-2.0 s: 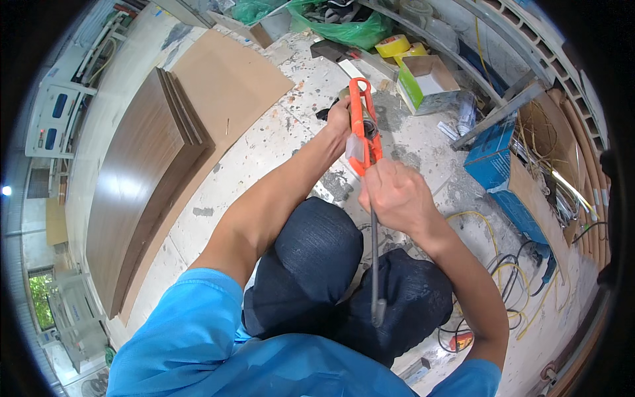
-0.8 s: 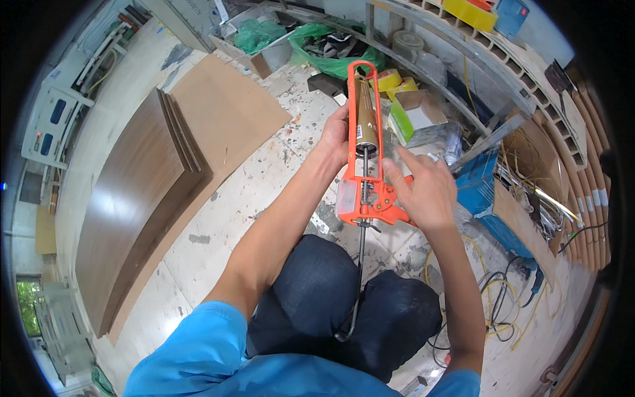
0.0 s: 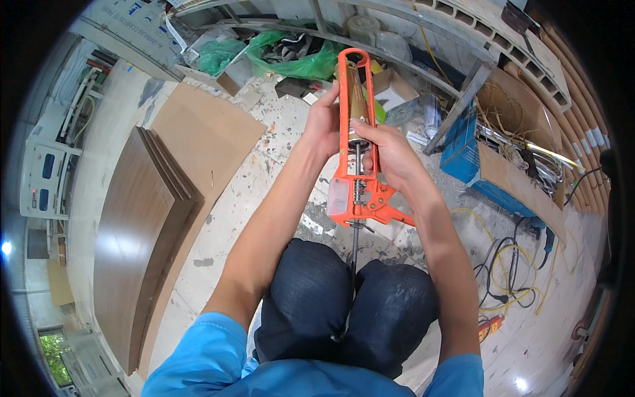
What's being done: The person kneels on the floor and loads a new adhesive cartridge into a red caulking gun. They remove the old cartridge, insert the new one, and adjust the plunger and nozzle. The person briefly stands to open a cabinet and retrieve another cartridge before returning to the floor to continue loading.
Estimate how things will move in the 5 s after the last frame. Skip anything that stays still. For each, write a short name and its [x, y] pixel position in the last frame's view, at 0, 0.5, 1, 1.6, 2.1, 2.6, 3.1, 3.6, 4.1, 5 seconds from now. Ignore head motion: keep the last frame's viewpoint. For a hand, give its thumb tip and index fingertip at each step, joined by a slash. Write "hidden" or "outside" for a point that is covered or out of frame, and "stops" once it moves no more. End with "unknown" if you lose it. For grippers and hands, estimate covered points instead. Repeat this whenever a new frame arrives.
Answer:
orange-red caulking gun: [357, 169] [348, 169] [355, 173] [351, 191] [345, 196] [359, 187] [350, 147] [355, 170] [368, 163] [347, 150]
gold adhesive cartridge: [357, 107] [346, 106] [343, 112] [346, 126] [339, 139] [350, 138] [319, 79] [319, 137] [310, 145] [297, 145]
small black cloth: hidden hidden hidden hidden hidden [329, 122] [276, 53] [261, 120] [254, 162] [255, 152]
left hand: [334, 81]/[364, 92] [321, 70]/[355, 85] [318, 71]/[354, 82] [316, 79]/[351, 93] [323, 92]/[342, 104] [327, 111]/[353, 129] [284, 67]/[327, 69] [320, 117]/[330, 125] [268, 128]/[277, 131] [268, 132]/[280, 132]
right hand: [357, 119]/[353, 138] [360, 151]/[369, 165] [356, 160]/[357, 181] [351, 179]/[343, 201] [341, 184]/[335, 203] [357, 177]/[362, 203] [357, 149]/[375, 155] [379, 142]/[343, 162] [397, 141]/[359, 152] [371, 158]/[355, 150]

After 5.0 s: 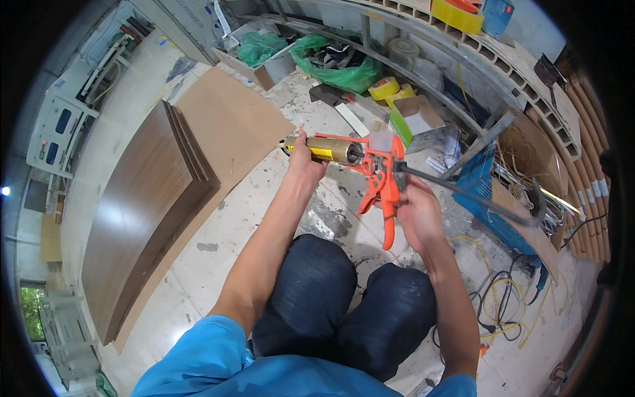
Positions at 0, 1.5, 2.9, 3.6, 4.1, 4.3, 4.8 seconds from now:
orange-red caulking gun: [375, 164] [333, 187] [348, 176] [366, 186] [369, 188] [378, 204] [383, 242]
gold adhesive cartridge: [325, 150] [311, 151] [309, 135] [323, 148] [326, 148] [340, 153] [375, 178]
small black cloth: [285, 149] hidden hidden [301, 109] [309, 102] [312, 99] hidden
left hand: [300, 132]/[312, 135] [291, 134]/[309, 128] [284, 123]/[308, 122] [262, 115]/[304, 113] [264, 112]/[306, 110] [279, 111]/[326, 112] [348, 107]/[370, 134]
right hand: [401, 175]/[386, 165] [350, 234]/[377, 218] [431, 277]/[419, 255] [452, 280]/[442, 269] [454, 284]/[446, 276] [469, 257]/[456, 260] [378, 111]/[366, 123]

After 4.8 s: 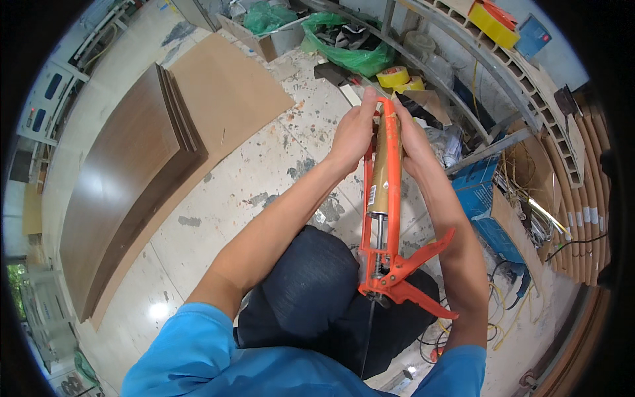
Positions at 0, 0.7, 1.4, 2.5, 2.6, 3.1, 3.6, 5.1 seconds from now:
orange-red caulking gun: [382, 233] [383, 233] [379, 235] [383, 239] [383, 238] [415, 219] [446, 183] [389, 114]
gold adhesive cartridge: [382, 167] [390, 171] [394, 170] [392, 182] [394, 181] [442, 164] [465, 124] [427, 123]
left hand: [368, 90]/[381, 121] [372, 92]/[379, 132] [361, 89]/[374, 128] [387, 104]/[390, 135] [393, 110]/[392, 136] [428, 150]/[419, 185] [423, 207]/[434, 237] [381, 135]/[356, 121]
right hand: [394, 99]/[378, 109] [411, 105]/[389, 115] [415, 108]/[396, 115] [413, 107]/[393, 119] [418, 107]/[401, 120] [474, 121]/[455, 125] [468, 86]/[449, 89] [451, 102]/[443, 107]

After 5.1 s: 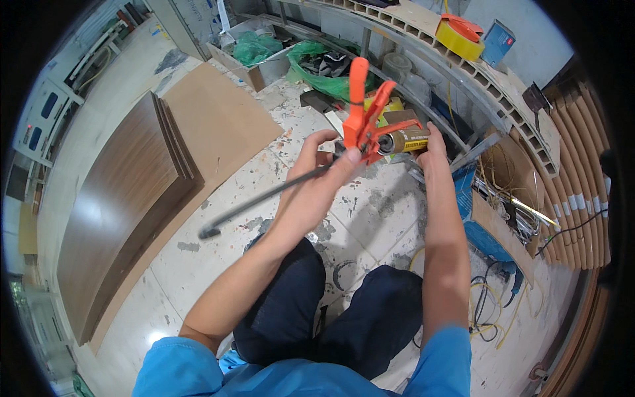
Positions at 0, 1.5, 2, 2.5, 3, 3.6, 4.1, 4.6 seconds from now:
orange-red caulking gun: [369, 137] [354, 191] [350, 189] [354, 190] [342, 182] [326, 165] [375, 178] [359, 208]
gold adhesive cartridge: [407, 141] [388, 234] [379, 233] [386, 237] [382, 229] [387, 195] [338, 167] [332, 186]
small black cloth: hidden hidden hidden hidden [389, 271] [401, 252] [336, 181] [347, 180]
left hand: [358, 157]/[337, 147] [344, 174]/[330, 173] [338, 173]/[325, 170] [340, 173]/[330, 173] [329, 165]/[320, 166] [323, 149]/[320, 148] [399, 194]/[407, 172] [348, 204]/[347, 176]
right hand: [427, 118]/[420, 124] [387, 258]/[394, 237] [377, 261]/[384, 235] [382, 266]/[388, 246] [387, 259]/[393, 235] [404, 210]/[420, 196] [445, 177]/[394, 194] [407, 253]/[393, 229]

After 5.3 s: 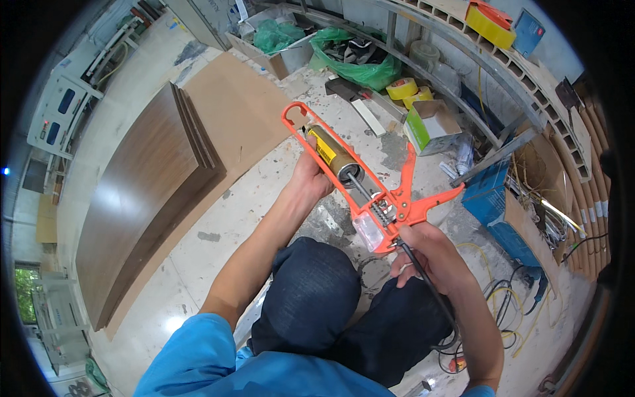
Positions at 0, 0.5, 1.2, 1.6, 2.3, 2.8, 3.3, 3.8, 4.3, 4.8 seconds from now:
orange-red caulking gun: [369, 197] [356, 187] [345, 195] [346, 194] [346, 200] [344, 202] [344, 201] [355, 190] [349, 192] [356, 183]
gold adhesive cartridge: [331, 153] [323, 148] [313, 157] [316, 159] [311, 168] [306, 169] [310, 173] [329, 163] [331, 173] [337, 156]
left hand: [306, 137]/[333, 140] [302, 128]/[323, 132] [297, 129]/[313, 134] [303, 135]/[315, 137] [274, 142]/[303, 146] [265, 137]/[296, 147] [275, 140]/[303, 155] [326, 142]/[335, 150] [328, 148]/[337, 156] [318, 149]/[344, 151]
right hand: [404, 225]/[393, 238] [376, 202]/[366, 232] [362, 210]/[362, 226] [362, 207]/[362, 215] [365, 216]/[364, 226] [364, 219]/[363, 230] [365, 215]/[365, 228] [369, 201]/[369, 212] [355, 198]/[352, 208] [375, 185]/[369, 201]

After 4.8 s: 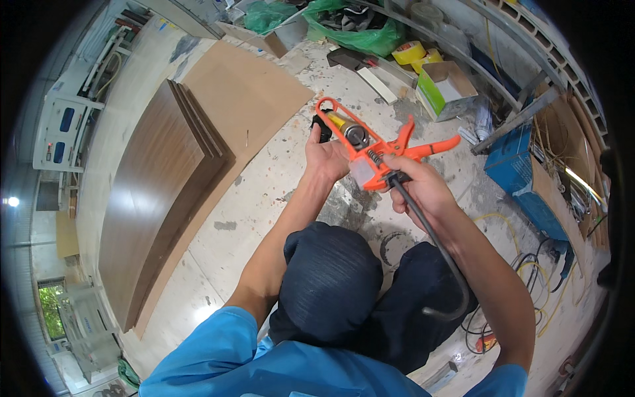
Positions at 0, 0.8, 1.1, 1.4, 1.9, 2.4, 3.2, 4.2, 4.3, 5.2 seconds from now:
orange-red caulking gun: [370, 155] [363, 145] [375, 148] [389, 152] [394, 147] [389, 156] [374, 165] [372, 167] [373, 167] [375, 150]
gold adhesive cartridge: [347, 128] [319, 138] [326, 142] [344, 140] [339, 138] [344, 147] [344, 148] [361, 126] [361, 125] [359, 138]
left hand: [326, 123]/[354, 121] [322, 118]/[334, 126] [326, 119]/[340, 132] [331, 121]/[345, 135] [319, 123]/[329, 125] [308, 128]/[321, 131] [325, 125]/[342, 134] [361, 104]/[369, 113] [361, 105]/[368, 113] [346, 118]/[375, 112]
right hand: [390, 156]/[385, 174] [397, 156]/[385, 209] [383, 166]/[401, 137] [384, 163]/[389, 167] [397, 159]/[401, 151] [387, 166]/[388, 155] [377, 190]/[380, 161] [401, 204]/[373, 172] [402, 203]/[374, 171] [389, 180]/[396, 142]

